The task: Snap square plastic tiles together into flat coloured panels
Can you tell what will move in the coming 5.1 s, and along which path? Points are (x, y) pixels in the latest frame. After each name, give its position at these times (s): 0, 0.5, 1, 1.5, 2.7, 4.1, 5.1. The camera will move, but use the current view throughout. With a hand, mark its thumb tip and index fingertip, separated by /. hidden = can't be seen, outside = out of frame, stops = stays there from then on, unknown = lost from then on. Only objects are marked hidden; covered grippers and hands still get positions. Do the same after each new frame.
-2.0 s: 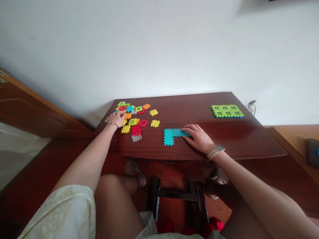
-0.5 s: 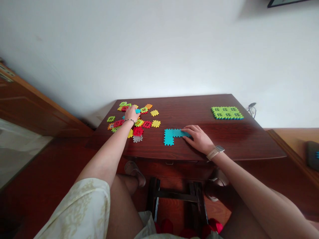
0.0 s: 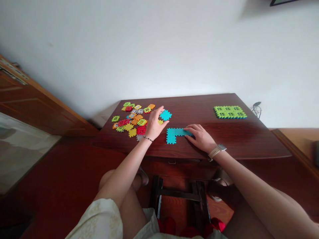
teal square tile: (165, 116) (178, 130) (179, 130) (178, 131) (182, 138) stops
left hand: (167, 121)/(163, 107) (178, 136)/(180, 120) (179, 136)/(181, 120) (183, 137)/(181, 121) (177, 145)/(176, 129) stops
right hand: (186, 135)/(183, 130) (187, 136)/(183, 130) (186, 135)/(183, 126) (181, 134)/(180, 126) (185, 136)/(183, 134) (185, 140)/(180, 137) (185, 141)/(180, 138)

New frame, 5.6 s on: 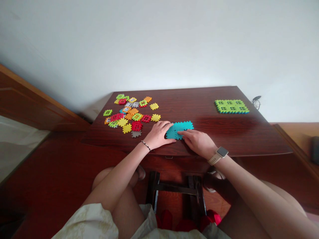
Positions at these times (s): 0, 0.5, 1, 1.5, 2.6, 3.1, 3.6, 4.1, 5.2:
right hand: (184, 137)/(179, 134) (184, 138)/(178, 134) (181, 141)/(175, 136) (180, 140)/(175, 136) (180, 144)/(175, 139) (185, 143)/(179, 138) (188, 142)/(182, 139) (189, 137)/(182, 132) (179, 140)/(175, 137)

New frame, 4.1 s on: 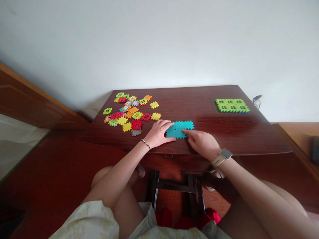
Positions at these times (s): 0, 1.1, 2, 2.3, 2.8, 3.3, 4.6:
left hand: (176, 140)/(176, 125) (176, 140)/(176, 125) (175, 139)/(176, 120) (176, 139)/(177, 118) (176, 138)/(178, 120) (176, 138)/(179, 126) (176, 138)/(180, 130)
right hand: (189, 136)/(183, 131) (179, 139)/(175, 136) (194, 128)/(190, 118) (193, 128)/(194, 114) (194, 126)/(192, 118) (191, 127)/(190, 119) (190, 130)/(183, 126)

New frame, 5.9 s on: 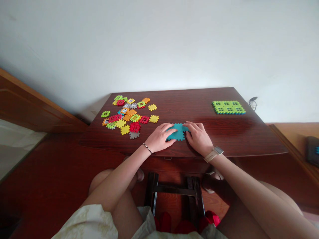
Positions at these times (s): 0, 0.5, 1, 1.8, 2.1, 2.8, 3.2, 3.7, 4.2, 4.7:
teal square tile: (120, 112) (120, 112) (120, 112) (120, 112) (120, 112) (120, 112) (120, 112) (122, 114) (125, 115) (128, 114)
left hand: (175, 140)/(178, 132) (175, 140)/(178, 132) (175, 140)/(178, 132) (175, 140)/(177, 130) (175, 140)/(177, 131) (166, 126)/(165, 116) (138, 115)/(134, 108) (123, 116)/(121, 110) (126, 116)/(125, 112) (129, 116)/(126, 109)

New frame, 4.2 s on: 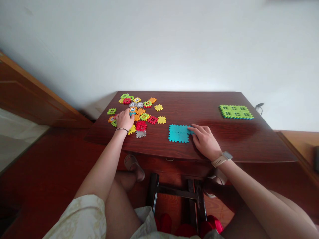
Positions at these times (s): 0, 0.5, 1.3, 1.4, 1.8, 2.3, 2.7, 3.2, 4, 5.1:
teal square tile: (132, 114) (134, 113) (148, 112) (153, 114) (173, 122) (182, 124) (186, 129) (188, 132) (194, 135) (194, 137)
left hand: (132, 115)/(131, 111) (135, 114)/(132, 108) (146, 110)/(145, 107) (151, 112)/(151, 109) (170, 119)/(168, 118) (181, 128)/(180, 118) (185, 129)/(180, 124) (184, 133)/(184, 128) (186, 143)/(185, 125) (183, 144)/(183, 125)
right hand: (194, 135)/(188, 129) (194, 135)/(188, 129) (194, 135)/(187, 129) (194, 135)/(187, 129) (194, 135)/(186, 129) (193, 131)/(191, 117) (186, 135)/(185, 122) (190, 137)/(189, 126) (196, 139)/(196, 130) (194, 141)/(192, 134)

